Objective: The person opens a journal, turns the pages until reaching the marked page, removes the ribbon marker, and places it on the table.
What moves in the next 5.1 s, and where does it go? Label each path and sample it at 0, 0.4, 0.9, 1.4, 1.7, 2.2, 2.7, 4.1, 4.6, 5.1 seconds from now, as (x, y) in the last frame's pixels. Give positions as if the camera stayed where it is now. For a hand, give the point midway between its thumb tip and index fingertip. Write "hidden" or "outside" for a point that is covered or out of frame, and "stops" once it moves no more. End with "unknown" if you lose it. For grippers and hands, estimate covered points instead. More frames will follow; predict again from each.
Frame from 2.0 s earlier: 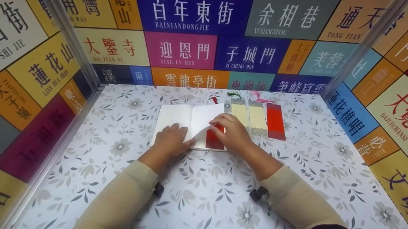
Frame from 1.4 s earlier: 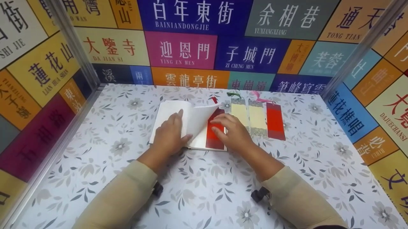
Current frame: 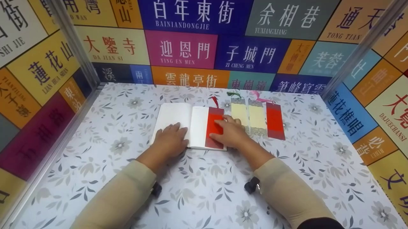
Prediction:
red bookmark with red tassel: (215, 128) (217, 127) (220, 126) (221, 124) (222, 124) (233, 117) (259, 106) (294, 123) hidden hidden
right hand: (217, 125) (218, 126) (226, 123) (233, 119) (235, 119) (245, 112) (270, 103) (308, 118) unknown

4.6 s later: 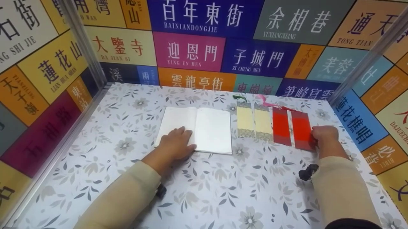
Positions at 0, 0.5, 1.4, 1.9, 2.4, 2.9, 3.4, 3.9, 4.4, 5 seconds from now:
dark-covered journal with white pages: (195, 129) (195, 129) (195, 129) (195, 129) (196, 127) (200, 126) (205, 127) (206, 127) (210, 127) (213, 128)

